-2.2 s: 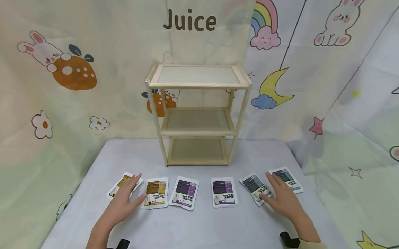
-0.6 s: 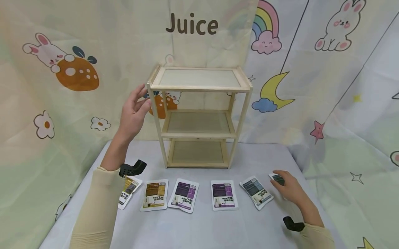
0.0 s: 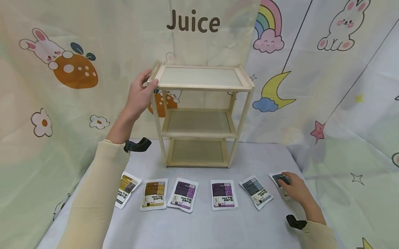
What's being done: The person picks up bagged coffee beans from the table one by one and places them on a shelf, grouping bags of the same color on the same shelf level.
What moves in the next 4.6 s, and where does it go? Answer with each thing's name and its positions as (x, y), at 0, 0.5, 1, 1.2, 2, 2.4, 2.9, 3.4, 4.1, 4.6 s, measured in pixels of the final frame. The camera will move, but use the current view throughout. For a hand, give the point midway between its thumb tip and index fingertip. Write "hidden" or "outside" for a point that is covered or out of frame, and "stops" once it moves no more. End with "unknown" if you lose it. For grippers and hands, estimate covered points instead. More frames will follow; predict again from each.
blue-gray coffee bag: (286, 185) (284, 184) (283, 183) (283, 183) (280, 172) (282, 149) (289, 108) (272, 76) (208, 62) (184, 69)
right hand: (283, 178) (285, 181) (287, 182) (285, 182) (281, 168) (284, 144) (289, 102) (274, 67) (209, 55) (186, 62)

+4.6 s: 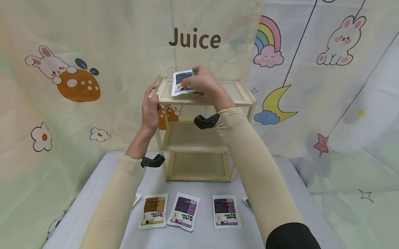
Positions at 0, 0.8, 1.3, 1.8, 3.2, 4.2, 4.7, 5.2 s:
blue-gray coffee bag: (186, 82) (179, 89) stops
blue-gray coffee bag: (249, 205) (249, 205) (249, 205) (249, 205) (249, 205) (258, 211) (258, 212) (255, 209)
right hand: (188, 76) (182, 85) (188, 80) (217, 87) (265, 182) (259, 207) (254, 209) (252, 204)

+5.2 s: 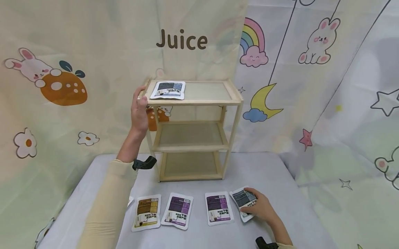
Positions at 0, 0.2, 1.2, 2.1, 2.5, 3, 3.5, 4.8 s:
blue-gray coffee bag: (245, 203) (249, 196) (277, 118) (222, 68) (213, 80) (208, 88) (209, 90) (210, 92)
right hand: (243, 200) (248, 191) (276, 111) (222, 60) (213, 74) (208, 82) (208, 87) (215, 90)

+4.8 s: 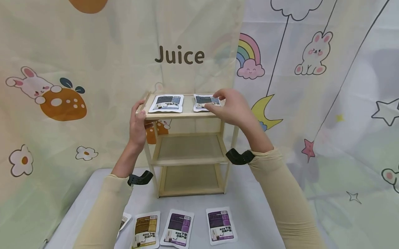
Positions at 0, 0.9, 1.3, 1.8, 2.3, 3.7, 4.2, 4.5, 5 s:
purple coffee bag: (221, 225) (221, 225) (221, 225) (220, 223) (219, 223) (217, 191) (204, 172) (198, 164) (187, 152)
right hand: (212, 102) (220, 188) (220, 216) (220, 223) (217, 222) (215, 190) (201, 170) (196, 161) (184, 147)

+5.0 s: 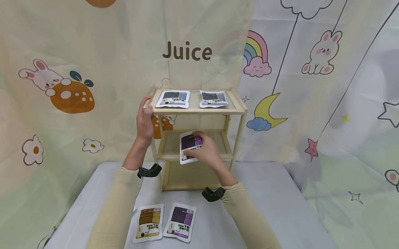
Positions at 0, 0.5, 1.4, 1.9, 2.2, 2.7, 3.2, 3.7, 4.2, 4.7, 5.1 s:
purple coffee bag: (192, 147) (185, 141) (177, 141) stops
right hand: (189, 143) (183, 135) (175, 137) (175, 138) (175, 142) (176, 141) (177, 139) (185, 149) (187, 177) (186, 208) (182, 221)

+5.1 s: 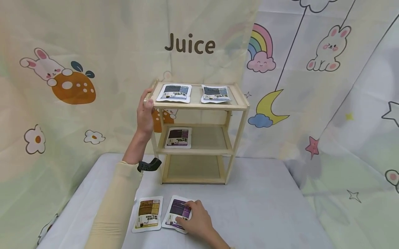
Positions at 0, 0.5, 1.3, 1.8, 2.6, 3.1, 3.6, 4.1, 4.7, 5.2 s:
purple coffee bag: (178, 214) (178, 213) (178, 212) (181, 209) (194, 193) (201, 180) (207, 169) (209, 159) (208, 141) (207, 133)
right hand: (181, 214) (179, 209) (176, 210) (180, 206) (191, 189) (199, 177) (205, 164) (208, 154) (208, 136) (208, 126)

